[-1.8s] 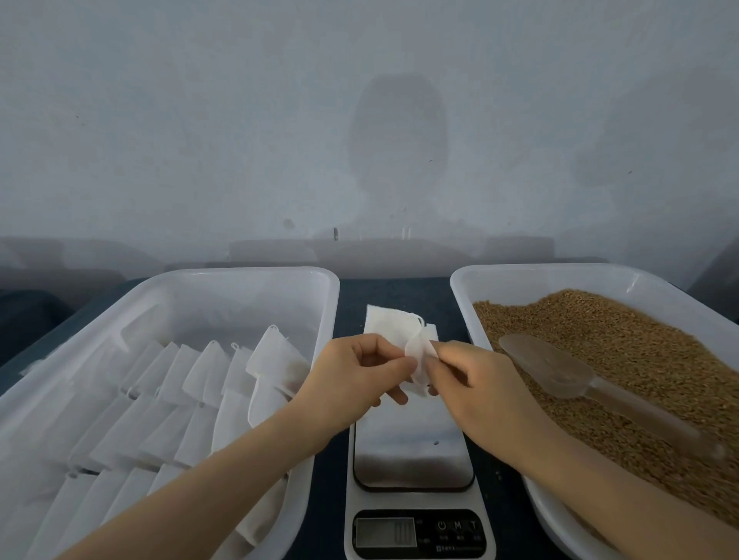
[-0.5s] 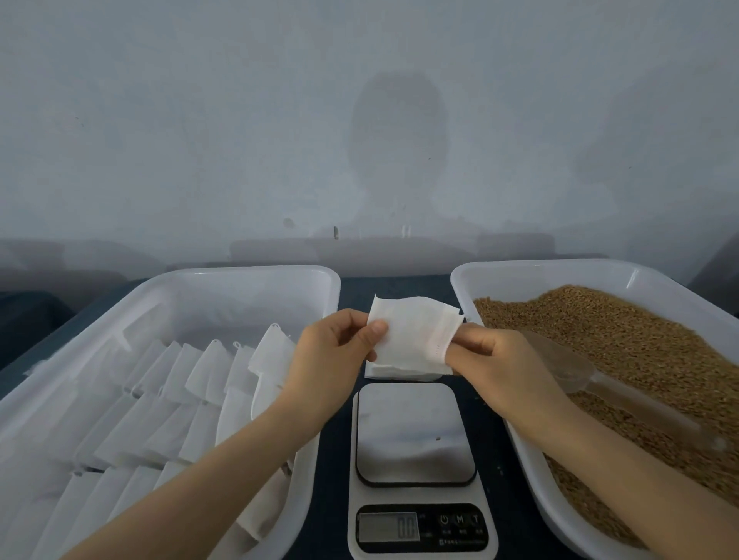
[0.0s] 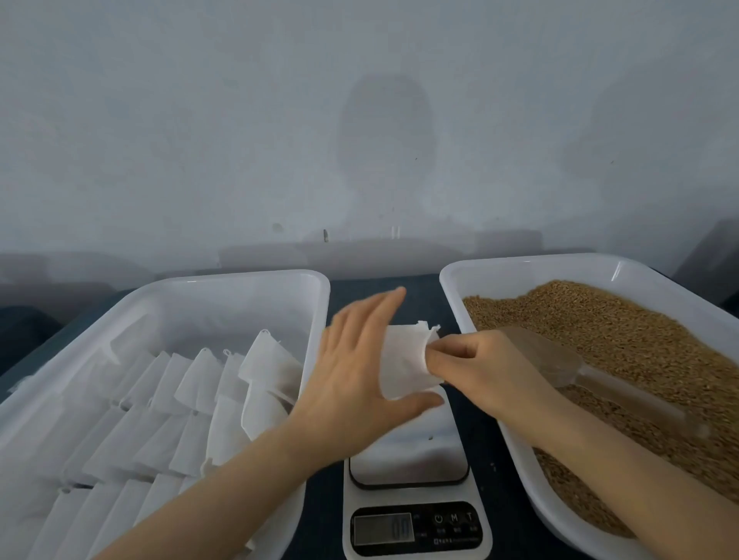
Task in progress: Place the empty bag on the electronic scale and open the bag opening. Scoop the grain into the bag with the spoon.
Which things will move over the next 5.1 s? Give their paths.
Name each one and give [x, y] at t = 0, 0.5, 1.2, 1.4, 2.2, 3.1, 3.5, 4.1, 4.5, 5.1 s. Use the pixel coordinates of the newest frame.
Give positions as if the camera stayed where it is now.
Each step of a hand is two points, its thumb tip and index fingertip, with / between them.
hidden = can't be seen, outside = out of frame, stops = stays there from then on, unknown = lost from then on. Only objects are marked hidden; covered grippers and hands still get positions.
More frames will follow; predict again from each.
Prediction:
white drawstring filter bag: [406, 358] [400, 368] [402, 378] [404, 378] [403, 380] [403, 384] [404, 381] [404, 387] stops
clear plastic scoop: [574, 372] [574, 372] [559, 374] [572, 352] [582, 347] [545, 363] [558, 345] [530, 355] [520, 359] [494, 343]
left hand: [445, 397]/[404, 287] [426, 387]/[411, 332] [428, 398]/[414, 337] [428, 399]/[416, 338] [426, 400]/[417, 342] [427, 403]/[419, 345] [429, 404]/[423, 347] [431, 412]/[423, 344] [432, 409]/[424, 345] [437, 407]/[426, 355]
right hand: [416, 351]/[403, 362] [424, 327]/[405, 348] [545, 394]/[579, 377] [555, 369]/[586, 360] [576, 352]/[586, 351] [525, 362]/[523, 369] [557, 378]/[541, 332] [540, 382]/[504, 319] [524, 377]/[482, 331] [507, 354]/[487, 343]

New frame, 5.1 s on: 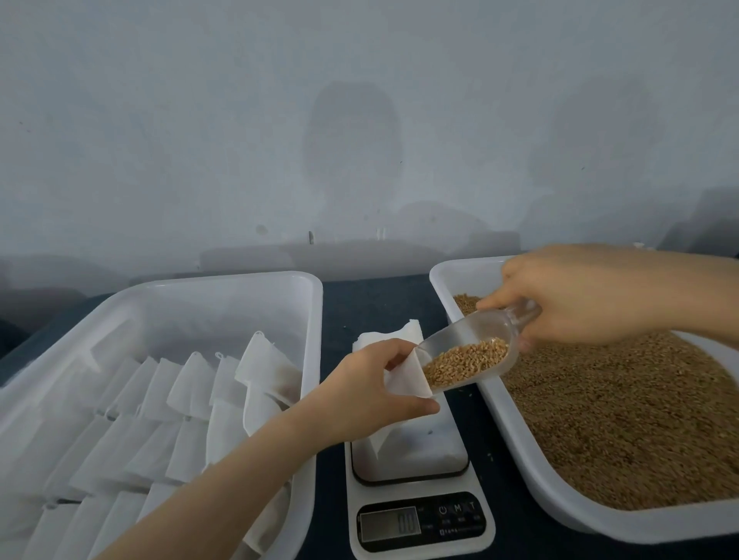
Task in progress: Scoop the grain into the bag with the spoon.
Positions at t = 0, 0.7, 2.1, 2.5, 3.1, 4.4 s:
clear plastic scoop: [497, 335] [469, 321] [593, 358] [535, 375] [564, 374] [502, 325]
left hand: [439, 401]/[426, 351] [435, 393]/[415, 347] [425, 398]/[413, 356] [425, 396]/[411, 353] [426, 399]/[414, 356] [432, 391]/[419, 350]
right hand: [506, 346]/[487, 336] [485, 291]/[478, 306] [614, 380]/[603, 332] [572, 415]/[550, 356] [561, 397]/[561, 376] [511, 313]/[483, 291]

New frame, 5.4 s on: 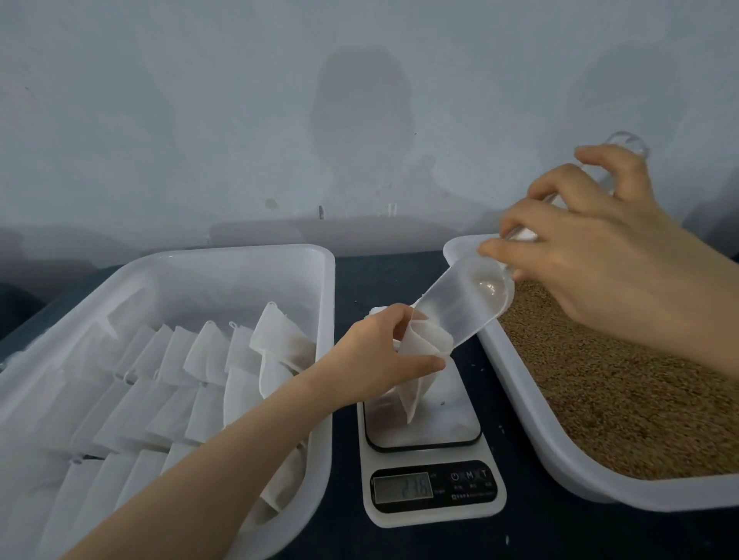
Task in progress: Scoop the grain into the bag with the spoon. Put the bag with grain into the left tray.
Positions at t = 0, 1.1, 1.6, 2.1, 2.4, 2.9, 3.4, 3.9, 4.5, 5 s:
white drawstring filter bag: [420, 352] [425, 353] [422, 376] [440, 360] [432, 343] [428, 352] [427, 353] [427, 352] [427, 352] [427, 358]
clear plastic scoop: [493, 281] hidden [558, 342] stops
left hand: [443, 357]/[427, 317] [441, 352]/[428, 320] [436, 351]/[428, 318] [410, 324]/[410, 324] [391, 316]/[391, 324] [403, 341]/[404, 333] [405, 339]/[406, 326] [407, 339]/[407, 326] [408, 348]/[407, 326] [412, 339]/[396, 350]
right hand: [547, 254]/[508, 241] [451, 314]/[444, 310] [418, 340]/[413, 343] [434, 329]/[428, 328] [444, 320]/[432, 303] [437, 325]/[424, 309] [441, 325]/[424, 308] [440, 326]/[423, 311] [438, 327]/[424, 311] [429, 345]/[433, 338]

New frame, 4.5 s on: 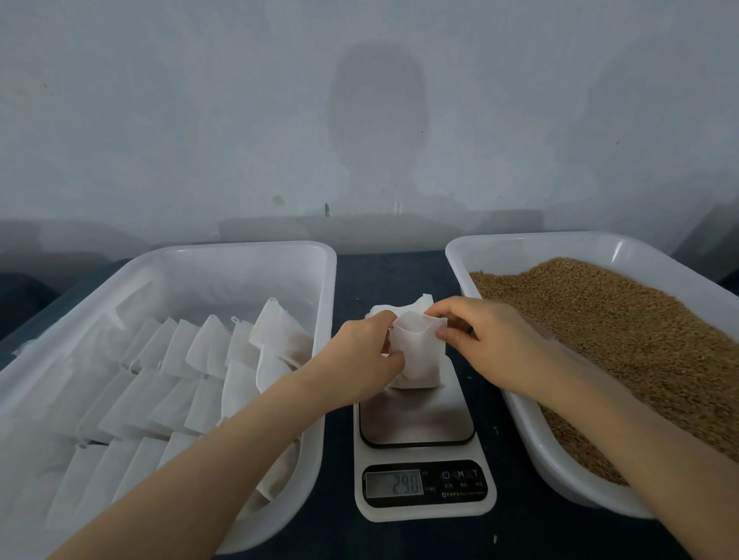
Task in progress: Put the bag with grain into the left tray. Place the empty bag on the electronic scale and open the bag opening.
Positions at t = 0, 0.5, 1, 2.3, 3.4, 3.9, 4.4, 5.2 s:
white drawstring filter bag: [418, 351] [417, 357] [416, 364] [168, 296] [159, 302] stops
white drawstring filter bag: [409, 306] [409, 306] [409, 306] [409, 306] [424, 314] [434, 317] [410, 301] [422, 328]
left hand: [404, 346]/[405, 325] [408, 337]/[391, 348] [423, 335]/[408, 362] [155, 298]/[144, 287] [398, 329]/[387, 318] [393, 329]/[390, 325] [376, 286]/[371, 290] [383, 316]/[407, 322]
right hand: [434, 327]/[421, 310] [425, 344]/[429, 337] [417, 337]/[414, 332] [424, 327]/[417, 320] [442, 305]/[430, 306] [439, 309]/[426, 313] [440, 312]/[426, 306] [434, 301]/[419, 291]

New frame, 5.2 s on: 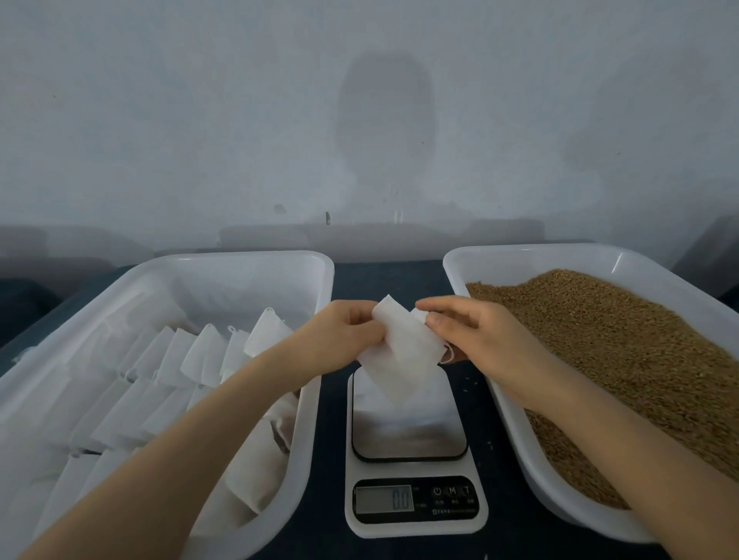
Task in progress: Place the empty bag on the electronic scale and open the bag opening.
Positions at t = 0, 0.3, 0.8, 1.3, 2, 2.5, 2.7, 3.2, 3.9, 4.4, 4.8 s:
white drawstring filter bag: [403, 350] [401, 339] [408, 319] [402, 317] [418, 338] [417, 325] [423, 314] [417, 316] [414, 337] [412, 346] [408, 354]
left hand: [376, 328]/[400, 335] [380, 317]/[383, 307] [418, 318]/[421, 335] [413, 316]/[412, 334] [415, 326]/[415, 347] [433, 339]/[426, 349] [393, 298]/[376, 283] [375, 294]/[385, 317] [433, 359]/[421, 297] [432, 361]/[426, 315] [435, 366]/[431, 323]
right hand: [427, 315]/[413, 304] [424, 323]/[417, 326] [409, 330]/[421, 338] [407, 332]/[404, 323] [431, 328]/[420, 331] [432, 328]/[429, 345] [434, 321]/[424, 322] [439, 309]/[430, 324] [422, 329]/[419, 352] [541, 328]/[558, 338] [533, 359]/[565, 369]

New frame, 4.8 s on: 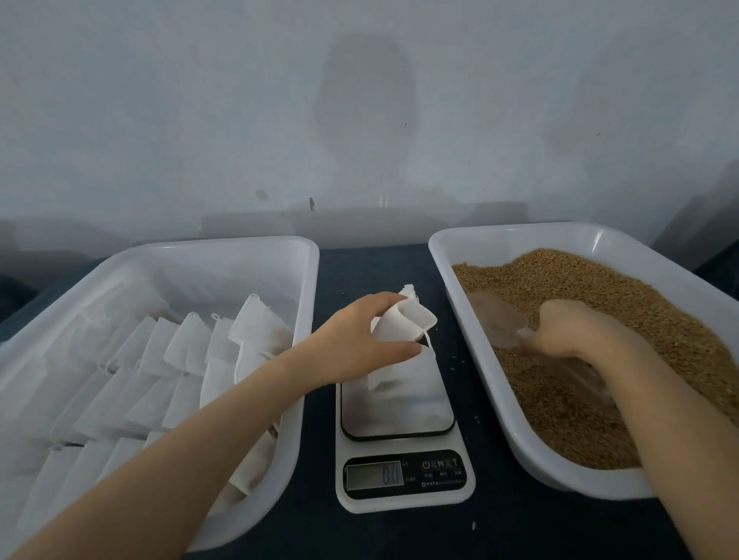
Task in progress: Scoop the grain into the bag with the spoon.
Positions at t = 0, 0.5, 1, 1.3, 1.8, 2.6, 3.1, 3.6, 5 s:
clear plastic scoop: [521, 335] [578, 346] [607, 404] [599, 403] [595, 361] [522, 311] [493, 316] [477, 305] [458, 281]
white drawstring filter bag: [394, 333] [396, 335] [397, 337] [398, 339] [397, 339] [393, 341] [391, 337] [389, 355] [392, 355]
left hand: [421, 344]/[416, 302] [420, 347]/[418, 308] [419, 347]/[419, 313] [419, 350]/[418, 312] [419, 354]/[416, 307] [419, 354]/[414, 310] [420, 350]/[413, 304] [428, 352]/[424, 318] [426, 345]/[420, 310]
right hand: [517, 335]/[548, 343] [581, 356]/[601, 362] [590, 404]/[613, 421] [582, 396]/[617, 432] [589, 389]/[596, 381] [545, 323]/[531, 306] [529, 318]/[506, 292] [508, 285]/[477, 264] [486, 245]/[467, 244]

